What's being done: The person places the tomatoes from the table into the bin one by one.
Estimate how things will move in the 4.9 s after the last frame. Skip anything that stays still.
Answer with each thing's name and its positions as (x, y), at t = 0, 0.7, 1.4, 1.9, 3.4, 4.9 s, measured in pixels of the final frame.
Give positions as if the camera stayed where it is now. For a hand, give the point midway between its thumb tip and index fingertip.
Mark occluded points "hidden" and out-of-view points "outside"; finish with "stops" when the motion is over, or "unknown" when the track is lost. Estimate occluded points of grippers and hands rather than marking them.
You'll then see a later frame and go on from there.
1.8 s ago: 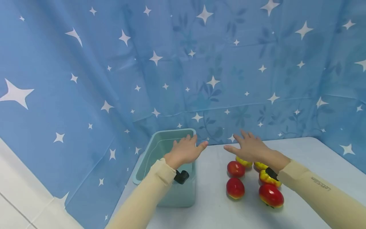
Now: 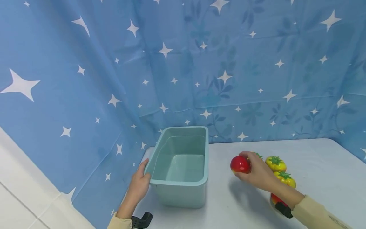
red and yellow tomato: (240, 165) (210, 146) (180, 156) (184, 169) stops
red and yellow tomato: (245, 169) (245, 169) (245, 169) (245, 169) (243, 167) (231, 152)
right hand: (241, 166) (215, 146) (188, 159) (183, 170) (243, 167) (232, 151)

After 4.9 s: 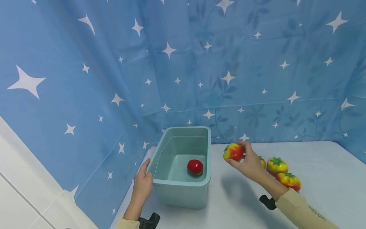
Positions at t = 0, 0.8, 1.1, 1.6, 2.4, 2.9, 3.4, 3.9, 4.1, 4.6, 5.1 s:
red and yellow tomato: (234, 153) (207, 153) (196, 160) (190, 166) (189, 176) stops
red and yellow tomato: (290, 200) (290, 200) (290, 200) (290, 200) (290, 200) (290, 200) (291, 200) (293, 203) (294, 203) (289, 202) (273, 195)
right hand: (235, 152) (210, 153) (196, 159) (189, 166) (219, 157) (264, 169) (285, 203) (293, 211) (294, 212) (286, 204) (271, 194)

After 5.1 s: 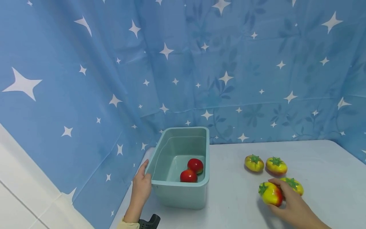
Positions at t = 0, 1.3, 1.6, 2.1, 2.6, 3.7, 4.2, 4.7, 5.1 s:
red and yellow tomato: (271, 194) (235, 167) (229, 161) (216, 153) (200, 154) hidden hidden hidden hidden
right hand: (270, 193) (236, 165) (231, 159) (219, 152) (204, 154) (189, 166) (217, 150) (254, 146) (279, 155)

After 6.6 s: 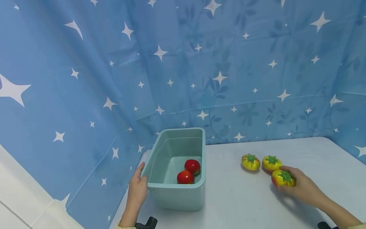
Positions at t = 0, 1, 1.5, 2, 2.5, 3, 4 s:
red and yellow tomato: (283, 179) (250, 159) (229, 156) (206, 152) (194, 156) (184, 164) (195, 174)
right hand: (282, 178) (249, 157) (229, 154) (205, 151) (193, 156) (182, 163) (222, 144)

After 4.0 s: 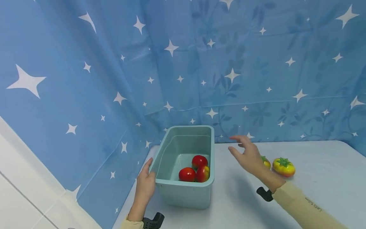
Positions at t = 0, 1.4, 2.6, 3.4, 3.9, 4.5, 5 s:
red and yellow tomato: (265, 163) (256, 162) (240, 151) (214, 152) (208, 151) (195, 160) (192, 165)
right hand: (232, 143) (256, 159) (241, 149) (215, 150) (209, 150) (194, 159) (191, 165)

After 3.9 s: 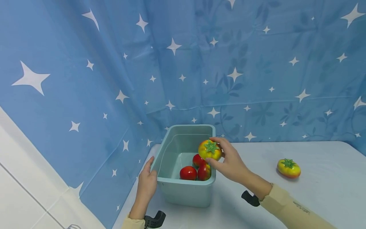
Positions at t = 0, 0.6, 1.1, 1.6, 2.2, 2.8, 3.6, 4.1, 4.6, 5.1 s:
red and yellow tomato: (210, 151) (197, 159) (194, 165) (198, 178) stops
red and yellow tomato: (289, 169) (289, 169) (289, 169) (289, 169) (289, 169) (288, 167) (286, 166) (286, 166) (274, 168) (255, 165)
right hand: (210, 150) (196, 158) (193, 164) (199, 164) (239, 147) (268, 147) (286, 161) (287, 166) (274, 169) (255, 165)

